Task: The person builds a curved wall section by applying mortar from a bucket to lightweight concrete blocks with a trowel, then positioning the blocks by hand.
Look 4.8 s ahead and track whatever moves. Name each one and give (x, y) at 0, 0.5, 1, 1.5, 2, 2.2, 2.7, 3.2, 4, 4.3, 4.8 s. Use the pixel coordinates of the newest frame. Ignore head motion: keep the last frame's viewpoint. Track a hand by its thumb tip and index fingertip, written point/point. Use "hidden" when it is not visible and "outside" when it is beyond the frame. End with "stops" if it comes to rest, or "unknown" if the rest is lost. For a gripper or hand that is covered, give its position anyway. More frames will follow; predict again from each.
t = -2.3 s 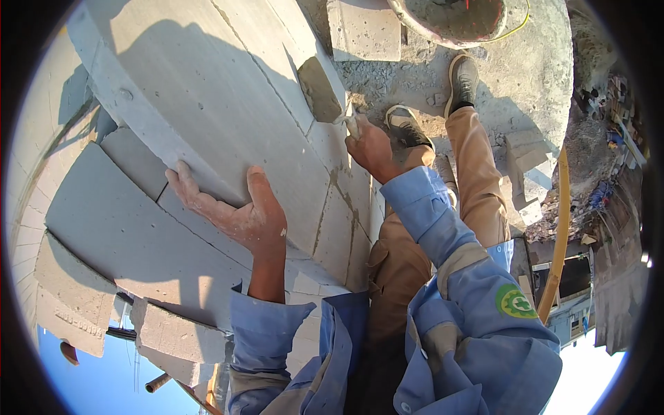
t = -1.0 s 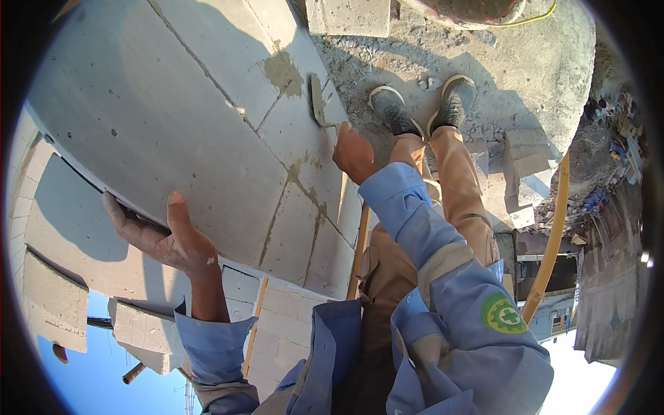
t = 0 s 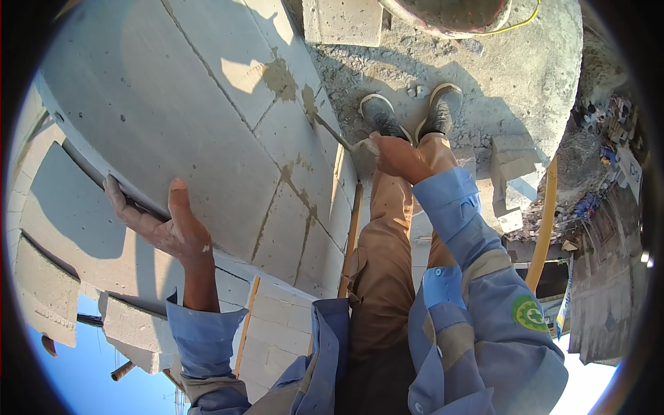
metal mortar trowel: (336, 135) (339, 145) (329, 120) (328, 111) (328, 97) (336, 118) (332, 111) (334, 111) (326, 104) (334, 83) (340, 99)
right hand: (380, 154)/(376, 139) (371, 160)/(369, 145) (372, 136)/(367, 125) (355, 137)/(356, 127) (362, 114)/(361, 104) (376, 126)/(372, 113) (365, 134)/(364, 122) (370, 131)/(370, 118) (358, 126)/(359, 116) (373, 98)/(366, 87) (372, 118)/(368, 107)

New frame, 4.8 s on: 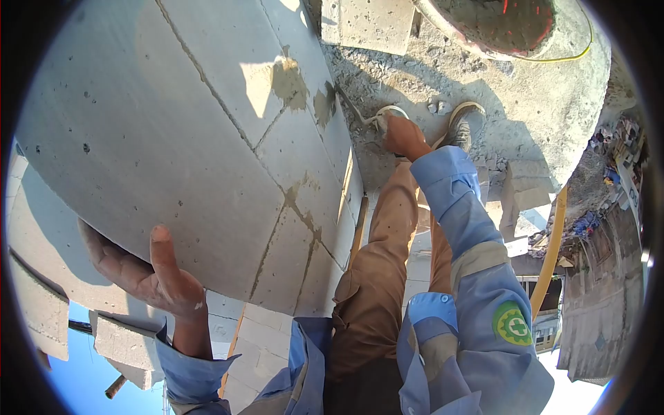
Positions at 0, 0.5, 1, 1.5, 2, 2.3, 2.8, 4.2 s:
metal mortar trowel: (355, 109) (356, 109) (331, 113) (340, 114) (332, 109) (338, 108) (360, 207) (360, 238)
left hand: (155, 232)/(86, 212) (156, 236)/(88, 214) (159, 238)/(87, 215) (162, 235)/(88, 211) (159, 234)/(86, 224) (159, 235)/(89, 219) (162, 232)/(87, 218) (169, 219)/(119, 202)
right hand: (389, 134)/(385, 121) (388, 134)/(387, 120) (353, 146)/(357, 137) (358, 143)/(361, 137) (354, 141)/(360, 132) (366, 135)/(369, 125) (371, 229)/(377, 227) (357, 252)/(364, 251)

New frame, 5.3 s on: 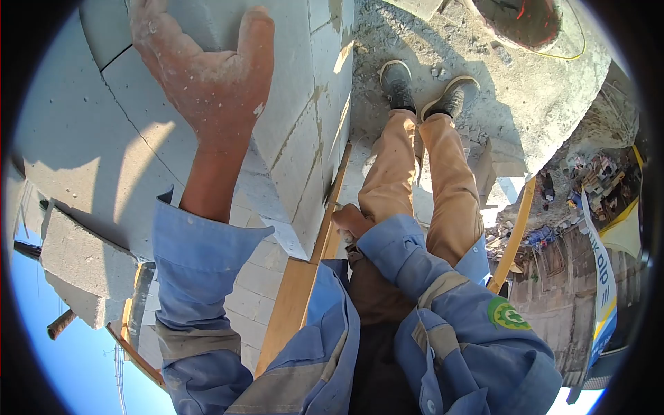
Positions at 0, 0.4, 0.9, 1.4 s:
metal mortar trowel: (340, 213) (352, 85) outside (336, 31)
right hand: (331, 217)/(334, 218) (346, 114)/(348, 117) outside (349, 78)/(359, 69)

